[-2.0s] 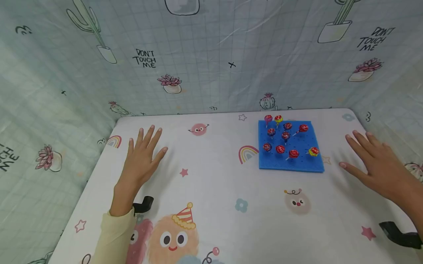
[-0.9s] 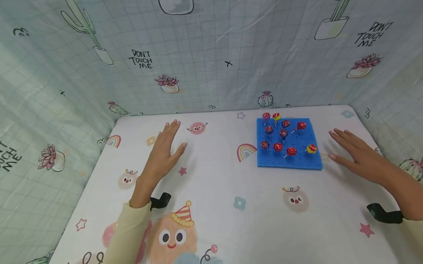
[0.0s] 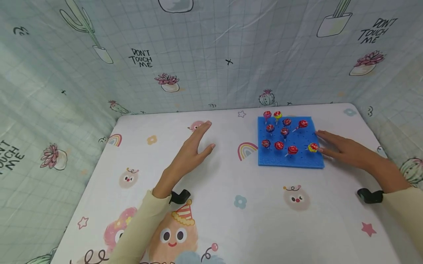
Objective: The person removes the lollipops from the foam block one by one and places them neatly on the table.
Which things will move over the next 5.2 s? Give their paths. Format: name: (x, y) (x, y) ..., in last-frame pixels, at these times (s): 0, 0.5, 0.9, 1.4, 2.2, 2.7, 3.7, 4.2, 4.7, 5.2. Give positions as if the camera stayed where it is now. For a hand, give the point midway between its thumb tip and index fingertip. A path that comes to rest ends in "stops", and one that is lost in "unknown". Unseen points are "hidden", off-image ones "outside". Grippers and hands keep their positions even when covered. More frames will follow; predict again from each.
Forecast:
purple-wrapped lollipop: (266, 144) (266, 144) (266, 144) (266, 144) (266, 144) (266, 143) (263, 141) (256, 138) (247, 134) (233, 132)
left hand: (211, 134) (229, 135) (247, 138) (260, 142) (269, 145) (268, 144) (265, 142) (258, 138) (247, 135) (233, 132)

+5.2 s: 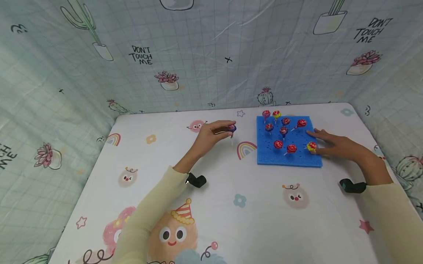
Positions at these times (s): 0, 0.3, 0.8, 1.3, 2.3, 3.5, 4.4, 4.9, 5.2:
purple-wrapped lollipop: (232, 129) (224, 128) (208, 127) (197, 126) (194, 124) (198, 128) (195, 130) stops
left hand: (232, 129) (223, 126) (208, 125) (195, 123) (194, 122) (198, 126) (208, 118) (227, 121) (239, 124)

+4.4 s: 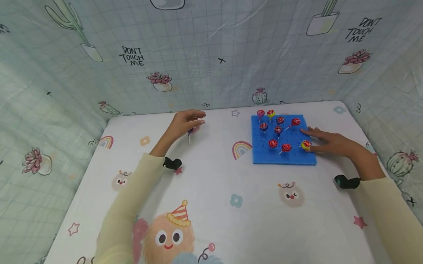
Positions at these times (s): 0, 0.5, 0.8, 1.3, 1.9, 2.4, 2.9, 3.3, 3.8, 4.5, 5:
purple-wrapped lollipop: (264, 126) (264, 126) (264, 126) (264, 126) (264, 126) (264, 126) (263, 123) (262, 120) (255, 120) (235, 119) (228, 120)
left hand: (203, 118) (222, 121) (234, 123) (247, 122) (261, 124) (265, 127) (264, 125) (263, 121) (256, 120) (236, 120) (228, 120)

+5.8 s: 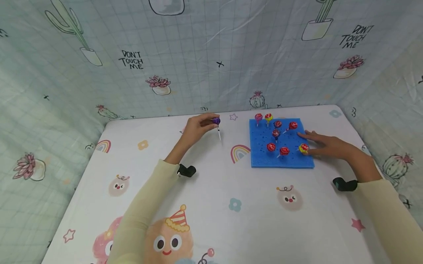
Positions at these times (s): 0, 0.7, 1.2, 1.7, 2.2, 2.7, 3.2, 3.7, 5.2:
purple-wrapped lollipop: (216, 122) (206, 122) (198, 124) (197, 128) (196, 128) (198, 128) (198, 128) (196, 129) (196, 131)
left hand: (216, 121) (205, 122) (197, 124) (196, 127) (195, 127) (196, 126) (197, 127) (196, 128) (254, 130)

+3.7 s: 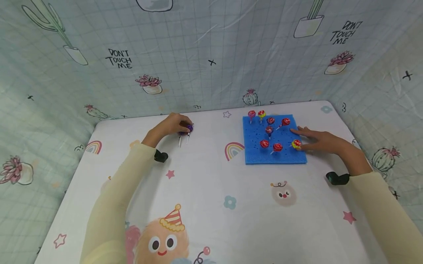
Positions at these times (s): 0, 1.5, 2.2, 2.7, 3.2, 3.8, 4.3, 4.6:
purple-wrapped lollipop: (269, 131) (269, 131) (269, 131) (269, 130) (269, 130) (270, 130) (266, 125) (261, 124)
left hand: (190, 128) (248, 129) (266, 128) (269, 129) (270, 130) (270, 129) (266, 124) (262, 124)

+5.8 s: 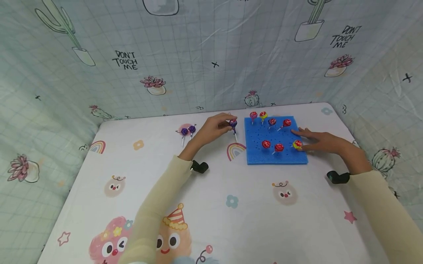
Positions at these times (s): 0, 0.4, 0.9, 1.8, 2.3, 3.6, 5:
purple-wrapped lollipop: (233, 124) (225, 126) (212, 123) (199, 123) (200, 122) (200, 125) (197, 127)
left hand: (233, 124) (224, 125) (211, 122) (198, 123) (200, 121) (200, 124) (197, 127)

